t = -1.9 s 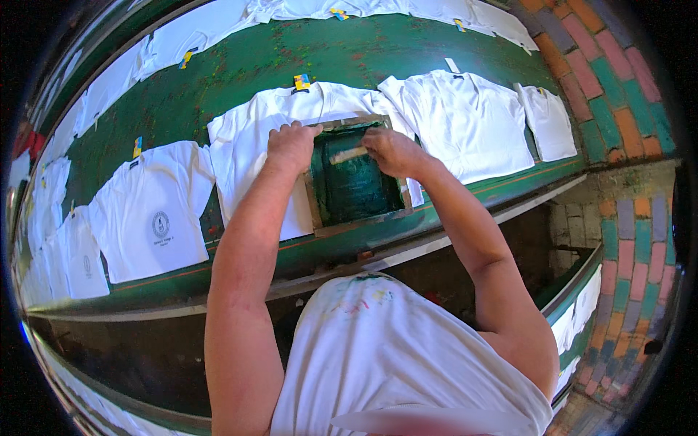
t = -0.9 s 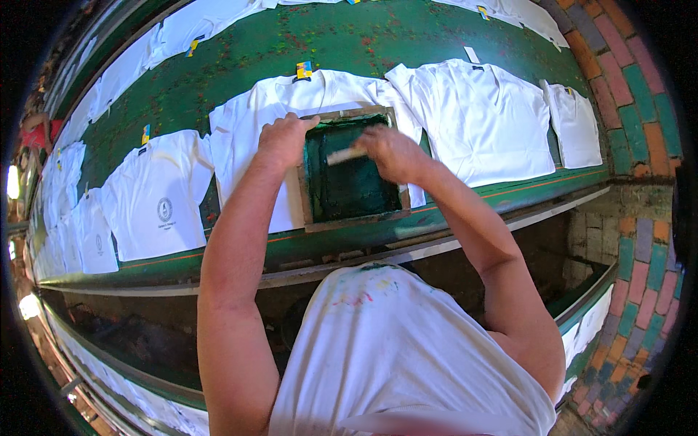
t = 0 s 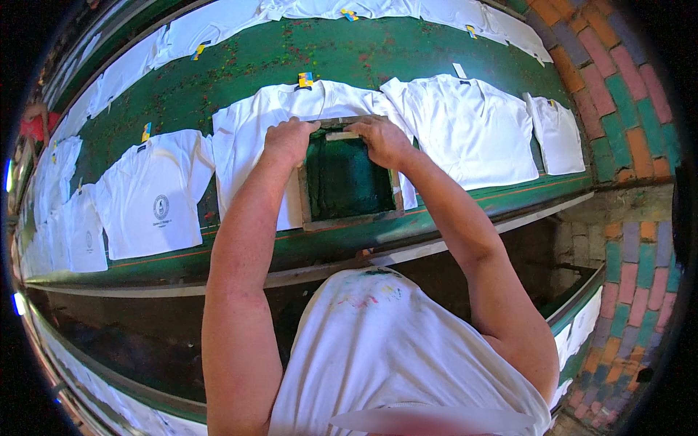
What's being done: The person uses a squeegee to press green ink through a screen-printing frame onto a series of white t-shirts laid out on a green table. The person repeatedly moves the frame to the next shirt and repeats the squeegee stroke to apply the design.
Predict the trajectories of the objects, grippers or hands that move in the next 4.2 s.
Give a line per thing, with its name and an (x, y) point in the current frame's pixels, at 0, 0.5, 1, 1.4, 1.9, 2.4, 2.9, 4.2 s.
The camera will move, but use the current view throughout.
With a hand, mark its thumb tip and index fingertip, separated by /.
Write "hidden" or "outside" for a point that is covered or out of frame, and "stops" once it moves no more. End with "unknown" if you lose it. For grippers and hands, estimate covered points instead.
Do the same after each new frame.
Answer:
wooden screen-printing frame with green ink: (349, 173) (345, 172) (335, 168) (335, 167) (345, 167) (366, 158) (501, 169) (562, 183)
paint-stained squeegee: (347, 135) (349, 198) (357, 213) (358, 214) (358, 223) (382, 222) (513, 212) (555, 218)
left hand: (299, 141)/(316, 127) (296, 144)/(315, 125) (285, 168)/(280, 142) (295, 187)/(288, 172) (301, 198)/(302, 189) (317, 191)/(314, 182) (481, 179)/(479, 165) (514, 170)/(506, 141)
right hand: (367, 141)/(349, 131) (369, 205)/(347, 193) (385, 230)/(378, 215) (424, 206)/(421, 194) (397, 198)/(403, 172) (415, 193)/(419, 168) (526, 191)/(525, 178) (579, 213)/(576, 204)

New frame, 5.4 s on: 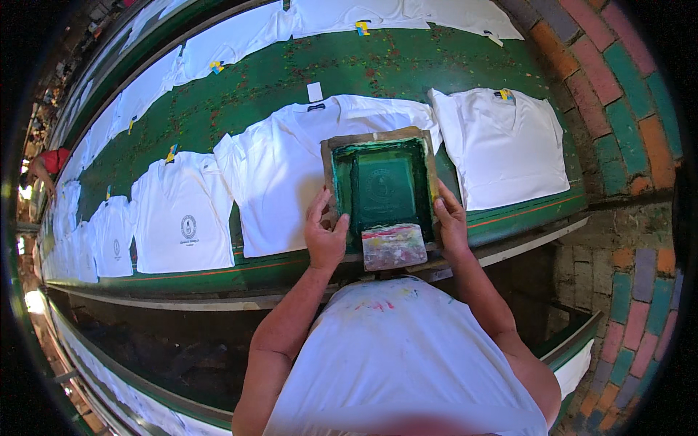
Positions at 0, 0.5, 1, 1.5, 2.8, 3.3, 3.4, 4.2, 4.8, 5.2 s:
wooden screen-printing frame with green ink: (382, 194) (369, 184) (367, 183) (369, 183) (368, 187) (369, 187) (369, 186) (368, 185) (367, 181) (399, 194)
paint-stained squeegee: (394, 246) (385, 234) (383, 233) (377, 220) (371, 198) (373, 214) (375, 227) (370, 202) (382, 231) (407, 248)
left hand: (343, 215)/(329, 193) (334, 214)/(331, 202) (331, 213)/(331, 205) (334, 207)/(325, 191) (321, 212)/(326, 190) (321, 213)/(325, 192) (321, 214)/(325, 191) (323, 210)/(323, 188) (330, 214)/(331, 196) (359, 216)/(358, 202)
right hand: (435, 199)/(435, 181) (422, 197)/(422, 177) (423, 200)/(421, 177) (392, 235)/(376, 221) (393, 201)/(376, 194) (390, 224)/(368, 212) (393, 235)/(372, 226) (383, 208)/(369, 200) (407, 207)/(412, 178) (449, 205)/(454, 183)

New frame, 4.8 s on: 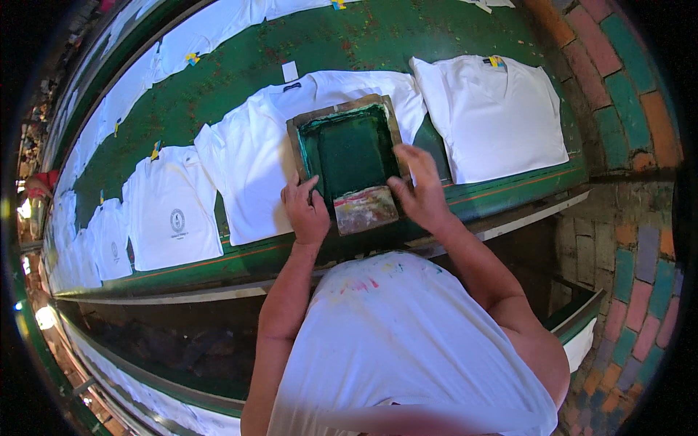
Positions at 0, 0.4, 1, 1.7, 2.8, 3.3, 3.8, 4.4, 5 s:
wooden screen-printing frame with green ink: (349, 158) (382, 169) (476, 254) (525, 217) (577, 186) (532, 140) (520, 133) (515, 135) (527, 137)
paint-stained squeegee: (365, 209) (392, 226) (444, 300) (511, 271) (569, 225) (550, 182) (540, 172) (546, 168) (538, 159)
left hand: (314, 194)/(313, 176) (341, 195)/(339, 181) (435, 250)/(433, 245) (499, 234)/(496, 229) (556, 191)/(564, 177) (513, 163)/(517, 151) (501, 157)/(501, 148) (497, 159)/(496, 150) (501, 146)/(502, 128)
right hand: (390, 183)/(394, 152) (437, 179)/(442, 155) (502, 291)/(508, 272) (552, 245)/(548, 229) (594, 218)/(591, 208) (560, 160)/(558, 146) (548, 150)/(547, 136) (558, 167)/(556, 153) (549, 164)/(541, 157)

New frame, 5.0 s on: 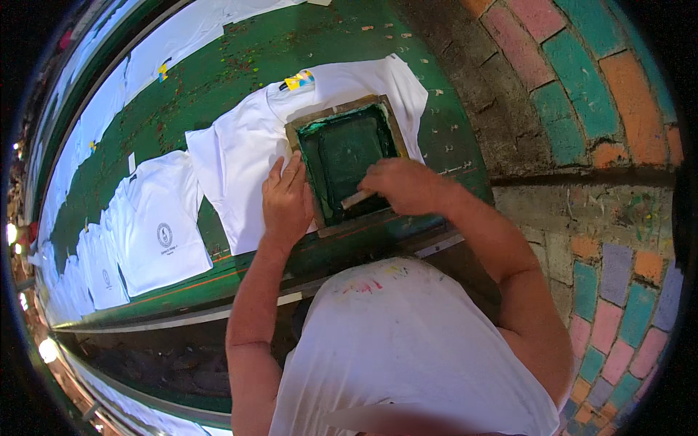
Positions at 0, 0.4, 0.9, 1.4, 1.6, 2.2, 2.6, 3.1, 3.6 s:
wooden screen-printing frame with green ink: (352, 165) (353, 162) (351, 163) (352, 160) (351, 161) (353, 162) (351, 159) (348, 154) (379, 162)
paint-stained squeegee: (364, 195) (343, 124) (360, 201) (342, 128) (347, 152) (343, 118) (357, 182) (367, 206) (392, 217)
left hand: (305, 189)/(302, 166) (299, 187)/(304, 164) (299, 190)/(304, 165) (297, 189)/(302, 163) (298, 188)/(302, 162) (299, 188)/(303, 162) (303, 185)/(302, 162) (311, 185)/(300, 160) (338, 190)/(330, 167)
right hand: (383, 198)/(369, 192) (363, 127)/(343, 120) (377, 207)/(359, 197) (365, 134)/(340, 125) (368, 158)/(344, 149) (364, 124)/(343, 116) (373, 189)/(359, 181) (386, 206)/(379, 179) (434, 174)/(439, 153)

